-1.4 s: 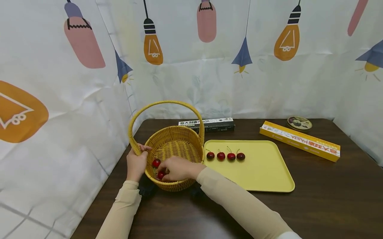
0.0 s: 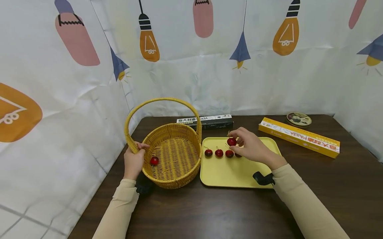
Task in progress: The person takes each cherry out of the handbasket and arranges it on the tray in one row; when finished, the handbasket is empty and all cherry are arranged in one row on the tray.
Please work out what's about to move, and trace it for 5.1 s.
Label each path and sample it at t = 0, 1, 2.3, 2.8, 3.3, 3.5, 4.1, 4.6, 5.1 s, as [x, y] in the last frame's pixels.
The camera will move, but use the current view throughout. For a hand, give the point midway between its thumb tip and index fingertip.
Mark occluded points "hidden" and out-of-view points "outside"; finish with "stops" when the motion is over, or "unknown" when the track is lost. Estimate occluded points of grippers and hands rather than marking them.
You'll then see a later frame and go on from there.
red cherry: [232, 141] [253, 148] [249, 153] stops
right hand: [224, 144] [247, 151] [242, 156] [241, 156] [244, 151] [248, 142] [221, 146] [169, 158] [150, 158]

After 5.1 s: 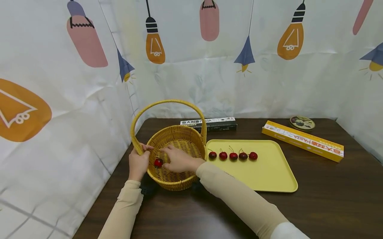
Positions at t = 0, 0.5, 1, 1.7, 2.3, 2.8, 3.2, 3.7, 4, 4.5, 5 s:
red cherry: [158, 163] [158, 166] [167, 163] [199, 147] [231, 149] [256, 141] [265, 140] [267, 145] [269, 146] [269, 147] [265, 151]
right hand: [154, 159] [152, 169] [156, 168] [189, 151] [223, 152] [247, 144] [258, 143] [260, 147] [261, 147] [261, 151] [260, 154]

